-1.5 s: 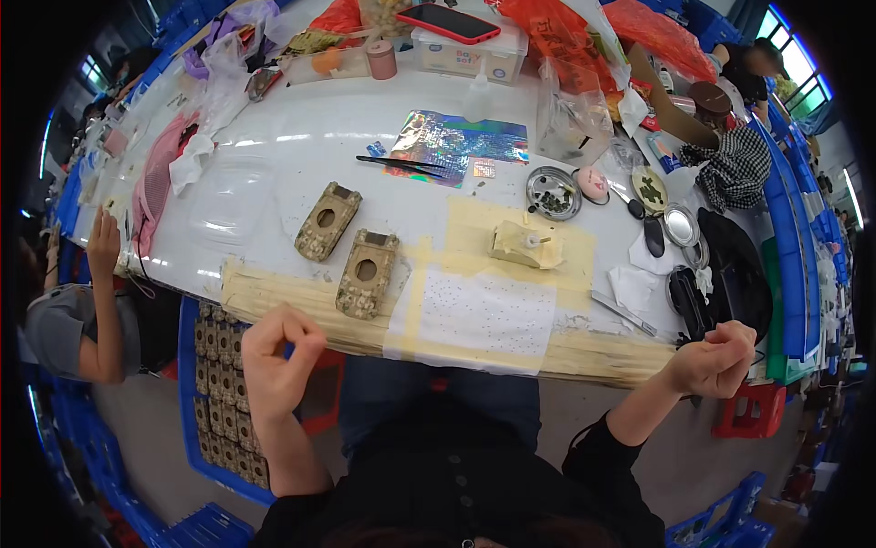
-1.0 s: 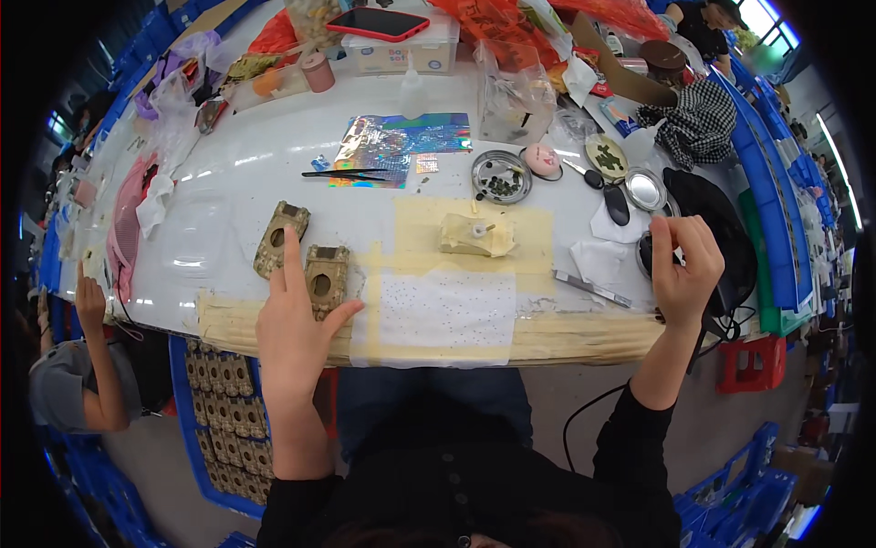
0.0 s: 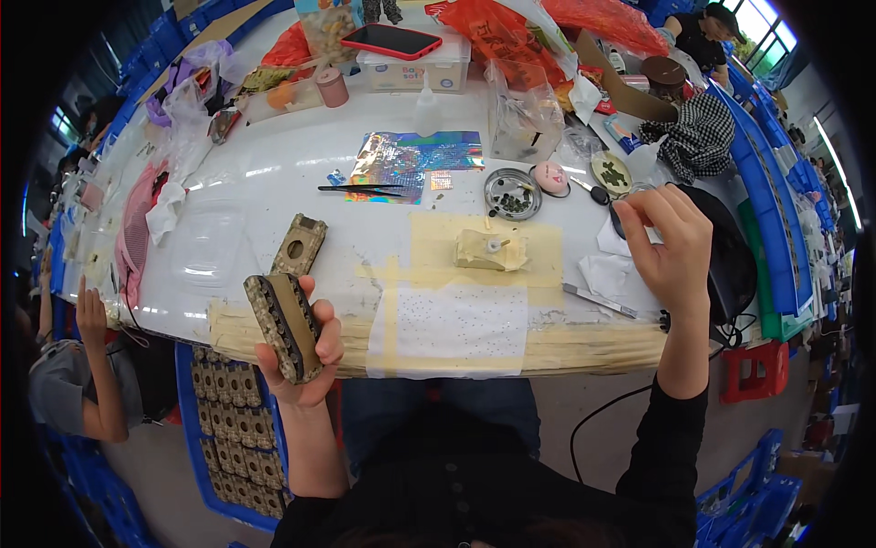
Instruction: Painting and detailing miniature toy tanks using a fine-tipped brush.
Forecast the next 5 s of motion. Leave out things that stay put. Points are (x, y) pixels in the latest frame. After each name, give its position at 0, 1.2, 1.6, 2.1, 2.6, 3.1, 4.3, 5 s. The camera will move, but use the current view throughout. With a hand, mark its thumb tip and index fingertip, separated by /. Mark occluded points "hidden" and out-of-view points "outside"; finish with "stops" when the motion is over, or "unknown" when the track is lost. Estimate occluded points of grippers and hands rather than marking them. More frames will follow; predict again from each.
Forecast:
camouflage toy tank hull: (285, 326) (295, 361) (322, 339) (341, 333) (351, 335) (355, 301) (380, 289) (336, 291)
black tweezers: (361, 189) (352, 146) (694, 142) (661, 291) (625, 310) (591, 281) (554, 275) (553, 272)
left hand: (253, 349)/(310, 275) (297, 376)/(295, 308) (330, 353)/(330, 285) (296, 337)/(334, 285) (303, 340)/(332, 285) (301, 303)/(351, 260) (332, 286)/(380, 260) (291, 290)/(340, 267)
right hand: (622, 205)/(635, 214) (389, 145)/(392, 137) (680, 169)/(669, 145) (671, 272)/(653, 246) (618, 273)/(606, 267) (572, 251)/(567, 240) (527, 244)/(536, 233) (533, 235)/(535, 233)

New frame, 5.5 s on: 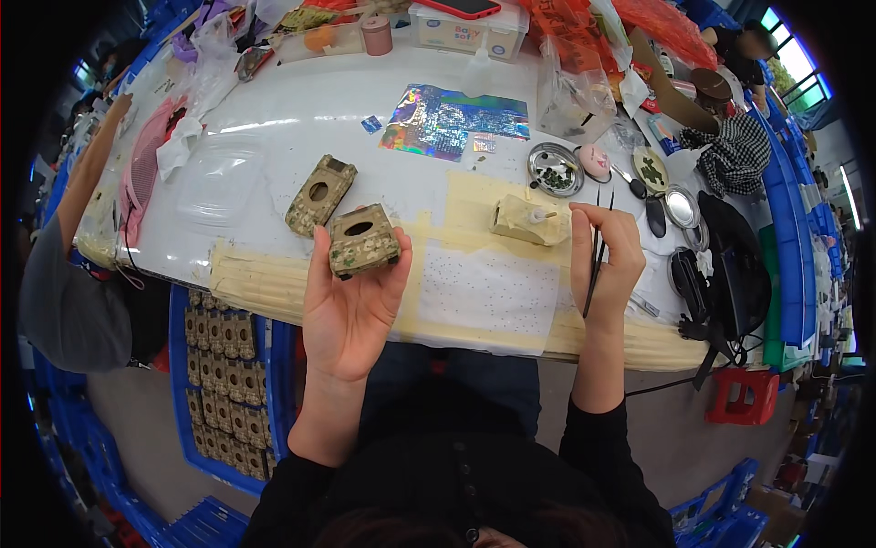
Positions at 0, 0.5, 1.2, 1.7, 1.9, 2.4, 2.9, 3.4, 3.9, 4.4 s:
camouflage toy tank hull: (363, 240) (369, 243) (380, 245) (379, 245) (380, 246) (384, 249) stops
left hand: (313, 233)/(368, 214) (321, 237)/(378, 219) (331, 238)/(384, 217) stops

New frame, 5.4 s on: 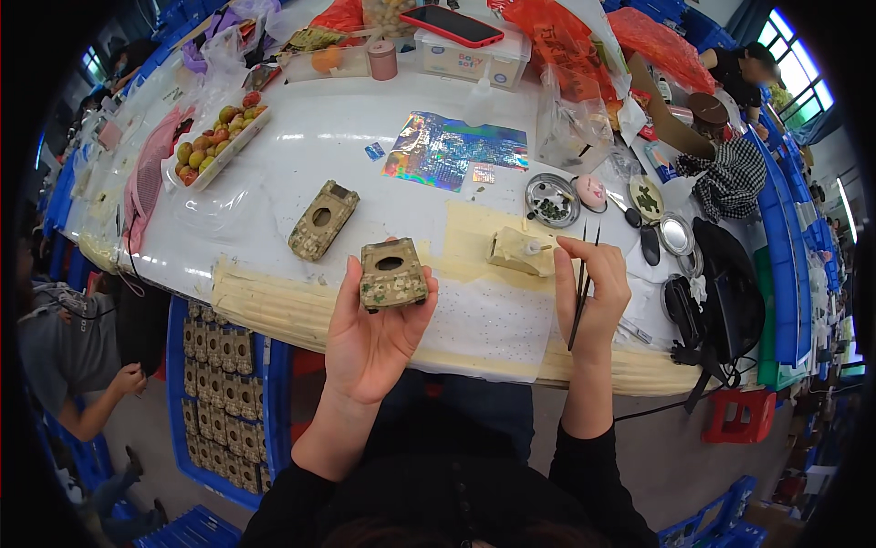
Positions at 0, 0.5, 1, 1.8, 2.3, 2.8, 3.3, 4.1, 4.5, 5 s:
camouflage toy tank hull: (393, 274) (391, 274) (391, 274) (395, 274) (398, 273) (401, 271) (399, 271) (420, 279) (445, 298) (453, 304)
black tweezers: (582, 288) (581, 288) (580, 288) (577, 287) (577, 287) (579, 286) (579, 286) (576, 283) (611, 337) (552, 336)
thin needle applicator with tan handle: (546, 247) (547, 248) (546, 248) (547, 246) (546, 248) (548, 246) (547, 247) (545, 247) (567, 295) (499, 309)
left hand: (346, 262)/(398, 244) (344, 264)/(396, 243) (345, 263)/(398, 243) (348, 263)/(399, 244) (350, 262)/(399, 244) (352, 259)/(408, 239) (351, 261)/(405, 240) (371, 263)/(424, 248) (393, 279)/(448, 264) (402, 284)/(463, 275)
right hand: (563, 252)/(567, 246) (562, 252)/(567, 246) (559, 253)/(566, 245) (555, 253)/(561, 241) (557, 251)/(561, 243) (562, 249)/(565, 243) (556, 252)/(564, 241) (556, 248)/(561, 244) (574, 292)/(578, 282) (508, 303)/(509, 297)

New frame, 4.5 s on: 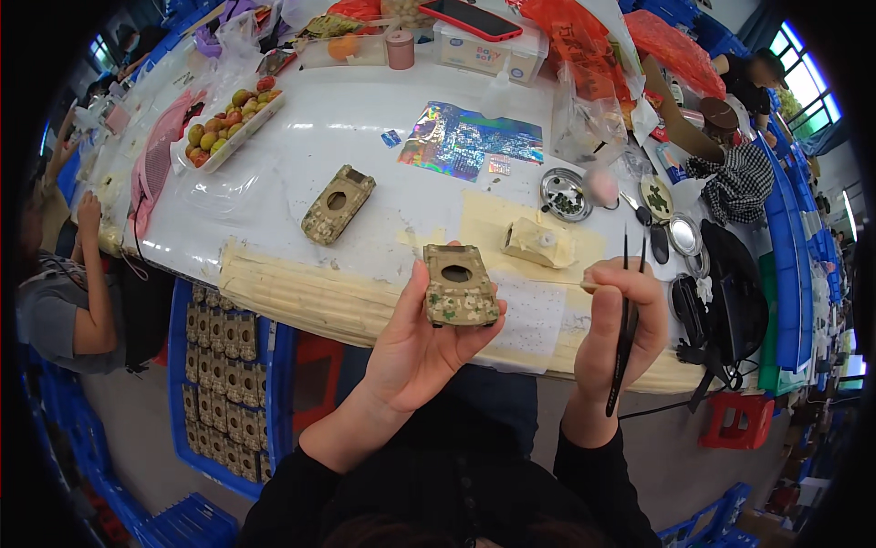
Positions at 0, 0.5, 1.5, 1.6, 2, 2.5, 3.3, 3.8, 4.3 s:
camouflage toy tank hull: (460, 285) (469, 291) (443, 285) (442, 287) (467, 293) (467, 292) (468, 293) (456, 288) (468, 292)
black tweezers: (626, 327) (570, 324) (587, 270) (607, 281) (584, 322) (562, 320) (575, 313) (581, 270) (604, 314)
thin needle applicator with tan handle: (584, 285) (519, 295) (562, 234) (583, 234) (536, 288) (513, 289) (528, 279) (558, 237) (564, 277)
left hand: (409, 264)/(464, 251) (419, 269)/(479, 263) (391, 264)/(450, 256) (392, 266)/(451, 255) (417, 271)/(473, 262) (419, 268)/(479, 261) (417, 269)/(478, 263) (406, 268)/(466, 260) (420, 269)/(480, 268)
right hand: (590, 283)/(595, 273) (528, 289)/(528, 284) (576, 229)/(582, 230) (592, 232)/(597, 234) (547, 283)/(549, 277) (523, 283)/(522, 276) (545, 267)/(541, 264) (572, 232)/(579, 233) (583, 271)/(576, 269)

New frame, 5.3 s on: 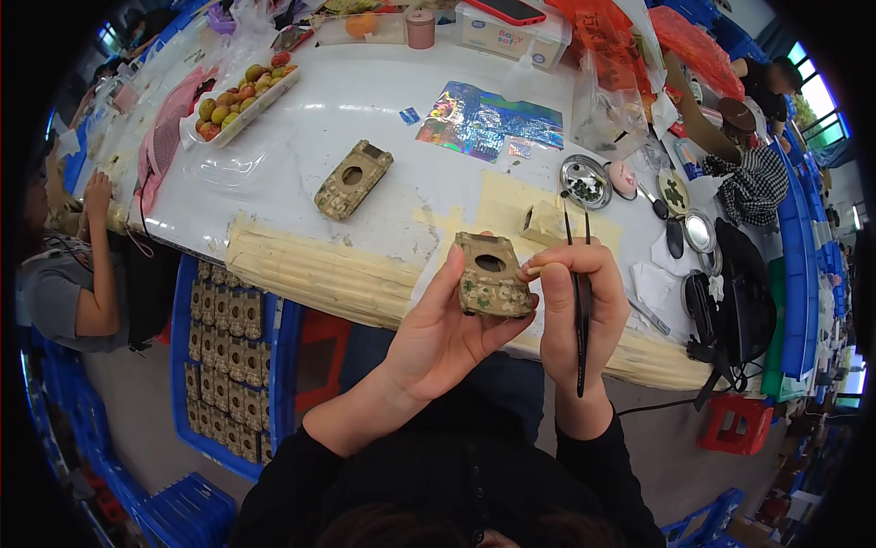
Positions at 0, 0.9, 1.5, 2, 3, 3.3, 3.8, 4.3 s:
camouflage toy tank hull: (494, 274) (477, 272) (478, 269) (417, 268) (433, 269) stops
black tweezers: (580, 301) (622, 260) (614, 264) (621, 328) (607, 324) stops
thin needle applicator with tan handle: (532, 271) (598, 217) (578, 222) stops
left hand: (446, 245)/(505, 246) (423, 247)/(488, 245) (425, 243)/(492, 242) (363, 249)/(432, 226) (377, 248)/(454, 236) stops
right hand: (542, 266)/(542, 261) (607, 215)/(612, 219) (591, 225)/(606, 210) (601, 320)/(622, 280) (576, 317)/(576, 317) stops

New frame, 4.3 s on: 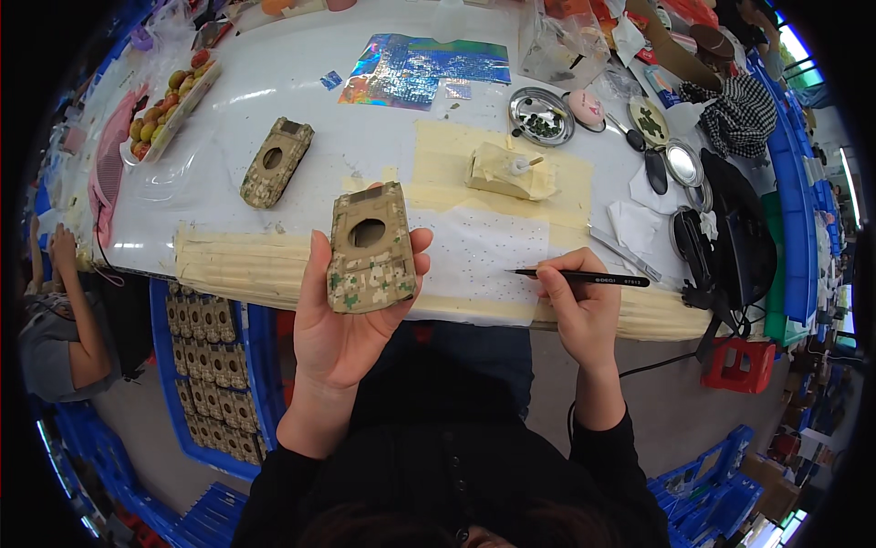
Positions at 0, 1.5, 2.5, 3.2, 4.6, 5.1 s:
camouflage toy tank hull: (371, 248) (433, 258) (446, 272) (447, 272) (452, 267) (451, 266)
black tweezers: (582, 275) (577, 252) (551, 229) (554, 230) (557, 278) (563, 264)
left hand: (307, 234)/(390, 205) (381, 237)/(415, 194) (432, 279)/(465, 264) (440, 284)/(463, 274) (420, 285)/(471, 223) (422, 285)/(472, 221)
right hand: (541, 270)/(544, 272) (544, 258)/(539, 258) (524, 226)/(518, 240) (522, 225)/(519, 238) (490, 304)/(491, 282) (488, 289)/(491, 269)

